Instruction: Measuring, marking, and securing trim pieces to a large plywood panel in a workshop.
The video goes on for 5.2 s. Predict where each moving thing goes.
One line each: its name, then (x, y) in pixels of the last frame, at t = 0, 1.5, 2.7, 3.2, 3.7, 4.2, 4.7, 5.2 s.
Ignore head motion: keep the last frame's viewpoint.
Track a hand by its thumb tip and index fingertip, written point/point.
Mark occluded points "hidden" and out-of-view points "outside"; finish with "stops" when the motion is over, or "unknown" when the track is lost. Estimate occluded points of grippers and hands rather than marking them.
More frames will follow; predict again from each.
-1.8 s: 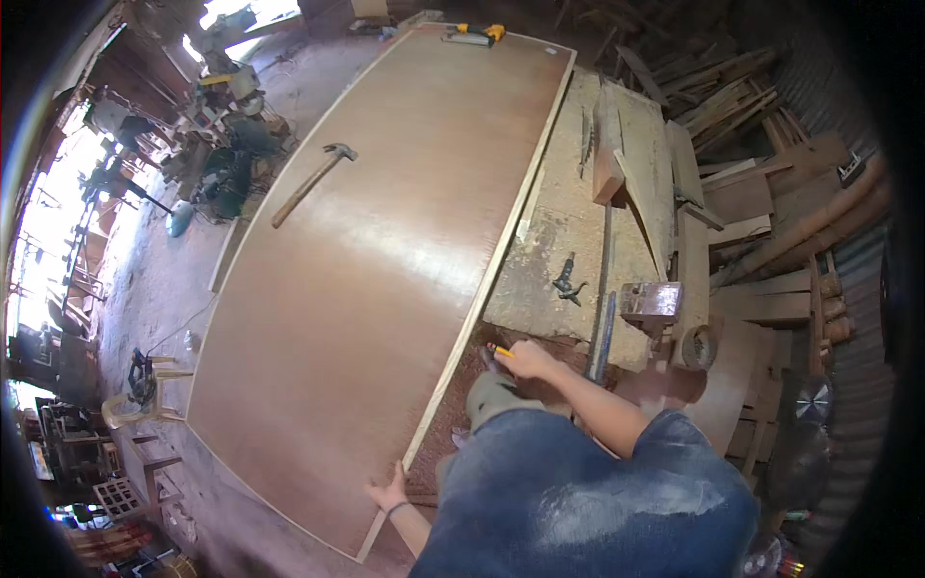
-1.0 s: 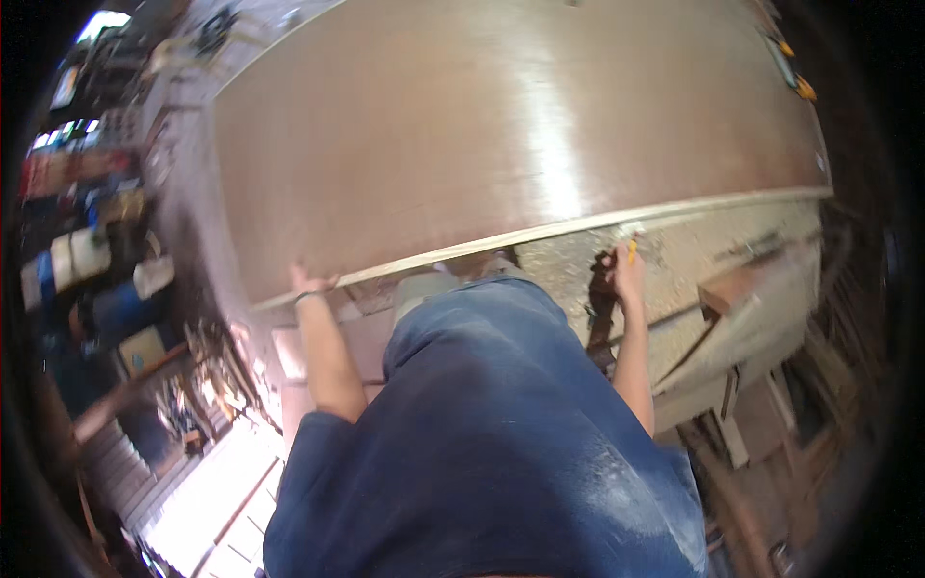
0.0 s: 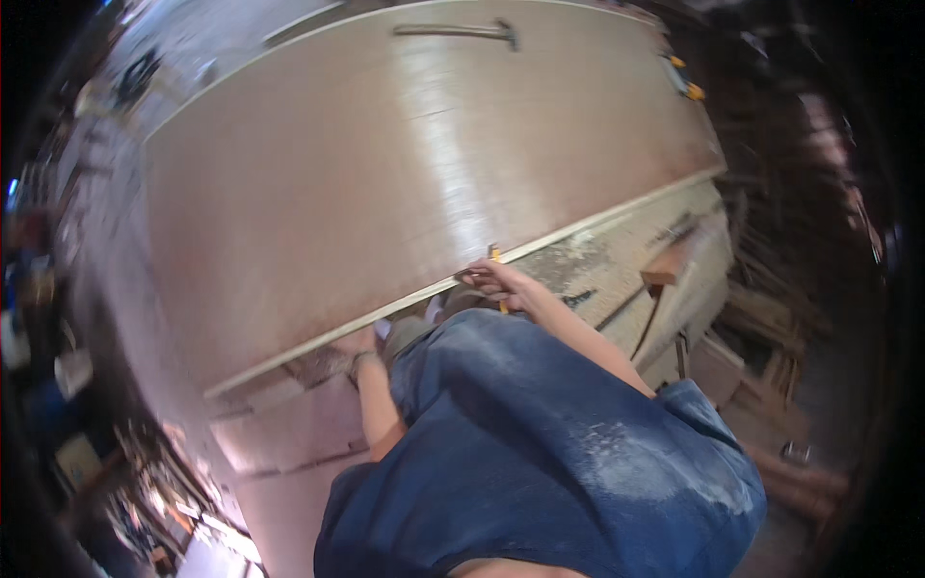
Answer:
yellow pencil: (499, 277) (667, 197) (653, 198) stops
large plywood panel: (419, 166) (534, 133) (548, 136) (542, 137) (553, 134) stops
left hand: (337, 312)/(332, 299) (365, 262)/(365, 257) (343, 271)/(353, 272) (343, 270)/(355, 275) (346, 268)/(355, 272) (342, 269)/(352, 274) (337, 271)/(349, 277) (343, 267)/(353, 271)
right hand: (472, 262)/(473, 270) (668, 177)/(660, 194) (646, 196)/(639, 199) stops

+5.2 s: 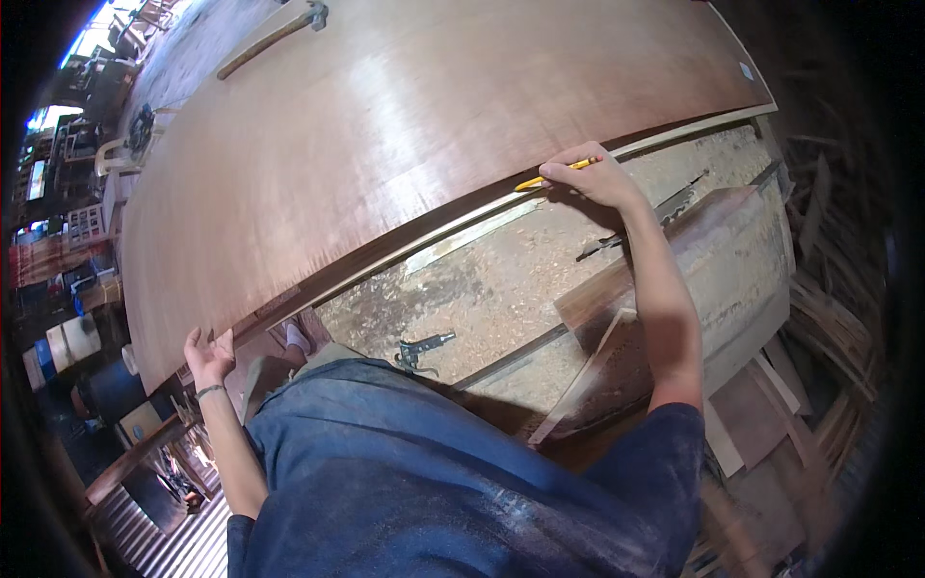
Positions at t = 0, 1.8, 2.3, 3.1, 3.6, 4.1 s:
yellow pencil: (556, 173) (716, 113) (717, 116) (717, 113) (724, 121) (715, 116)
large plywood panel: (383, 123) (474, 70) (467, 62) stops
left hand: (194, 323)/(212, 321) (169, 322)/(182, 321) (163, 323)/(170, 319) (166, 320)/(180, 318) (161, 324)/(177, 321) (171, 327)/(187, 325)
right hand: (544, 170)/(546, 181) (707, 98)/(708, 113) (709, 99)/(711, 114) (709, 99)/(711, 115) (718, 100)/(716, 112) (712, 105)/(716, 121)

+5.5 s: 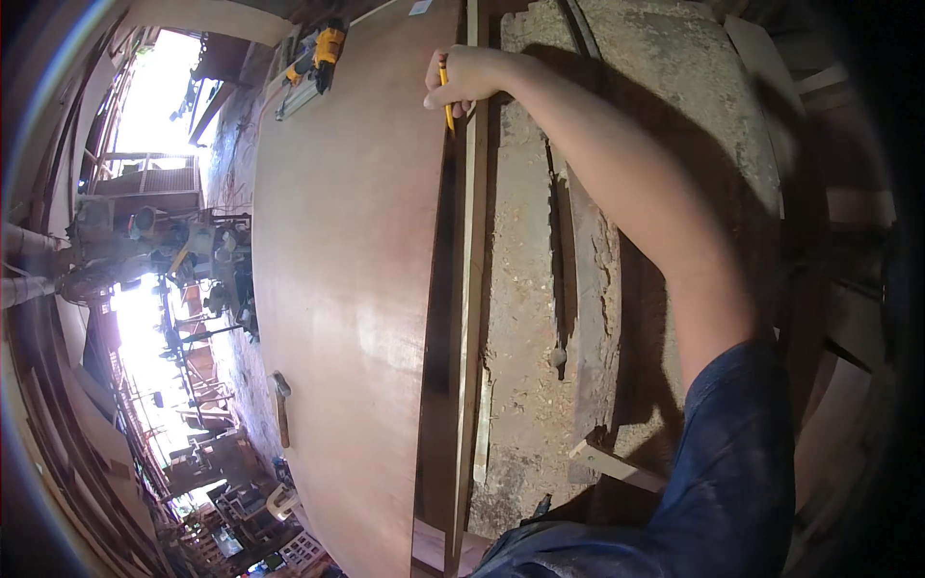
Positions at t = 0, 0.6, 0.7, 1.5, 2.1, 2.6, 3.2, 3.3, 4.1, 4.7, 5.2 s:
yellow pencil: (447, 97) (459, 76) (468, 52) (483, 489) outside outside (419, 570) (421, 571) outside outside outside
large plywood panel: (351, 318) (368, 320) (378, 314) (397, 421) stops
left hand: (366, 559)/(380, 557) (411, 558)/(422, 559) (427, 560)/(436, 561) (505, 553)/(512, 548) (505, 565)/(509, 559) outside outside outside (387, 550)/(393, 543) (375, 537)/(389, 530) (375, 532)/(391, 524)
right hand: (427, 102)/(452, 99) (427, 67)/(452, 67) (427, 33)/(451, 41) (469, 489)/(481, 483) outside outside (425, 574)/(421, 571) (428, 576)/(426, 572) outside outside outside/(483, 574)

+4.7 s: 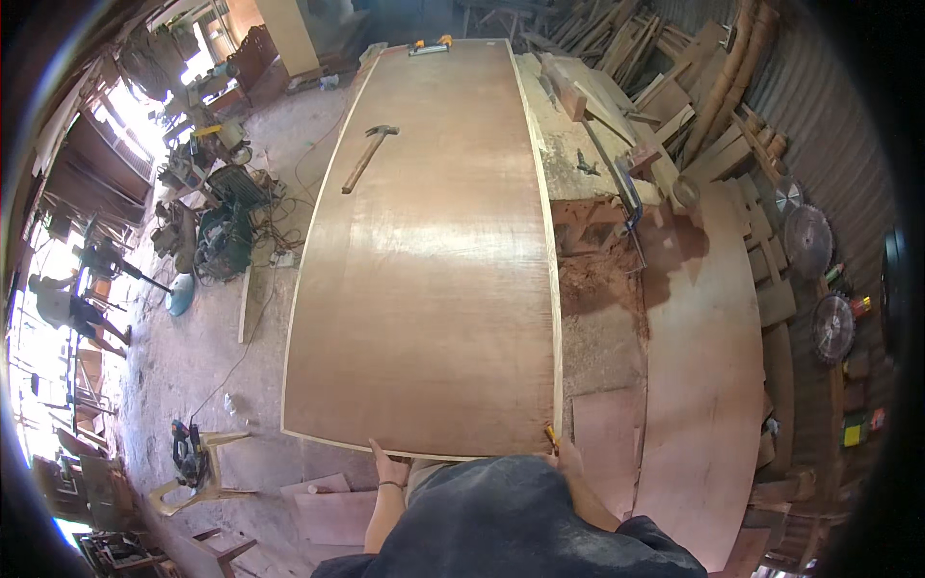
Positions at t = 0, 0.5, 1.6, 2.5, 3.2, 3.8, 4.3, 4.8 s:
yellow pencil: (552, 436) (568, 421) (577, 400) (401, 354) (379, 317) (181, 81) (231, 40) (262, 12)
left hand: (370, 440)/(388, 432) (372, 423)/(391, 418) (391, 459)/(386, 458) (312, 518)/(320, 519) (219, 370)/(224, 375) (234, 279)/(235, 285) (252, 206)/(254, 205) (271, 134)/(272, 137)
right hand: (534, 456)/(555, 443) (543, 436)/(559, 414) (555, 400)/(577, 391) (399, 367)/(411, 366) (370, 317)/(377, 325) (187, 94)/(189, 93) (232, 45)/(232, 43) (258, 18)/(261, 15)

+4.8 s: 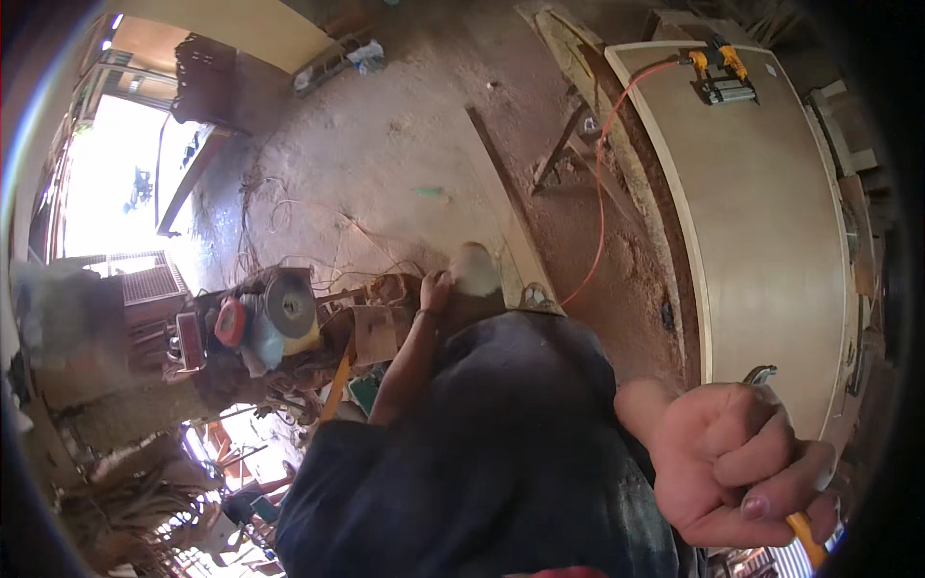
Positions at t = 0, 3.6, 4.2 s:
yellow and black nail gun: (721, 74) (721, 74) (724, 109)
left hand: (449, 274)/(450, 274) (623, 0)/(620, 3) (725, 57)/(721, 62)
right hand: (767, 549)/(790, 533) (625, 3)/(628, 16) (711, 101)/(737, 114)

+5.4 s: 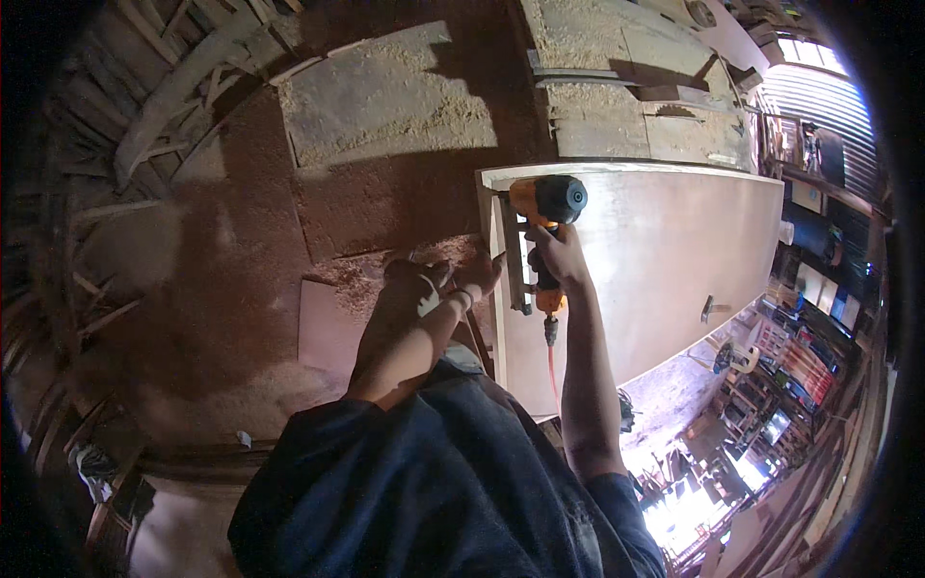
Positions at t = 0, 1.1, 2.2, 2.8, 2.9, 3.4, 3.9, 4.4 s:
yellow and black nail gun: (541, 236) (554, 230) (533, 325) (529, 346) (532, 350) (531, 389) (522, 399) (517, 431)
left hand: (509, 260)/(485, 247) (507, 267)/(496, 244) (511, 229)/(472, 211) (514, 228)/(472, 210) (514, 227)/(472, 209) (509, 226)/(468, 206) (511, 222)/(470, 207) (510, 328)/(502, 320)
right hand: (535, 230)/(534, 230) (547, 219)/(543, 222) (525, 316)/(523, 306) (523, 340)/(522, 335) (524, 344)/(521, 341) (526, 382)/(520, 379) (517, 391)/(517, 392) (509, 434)/(511, 425)

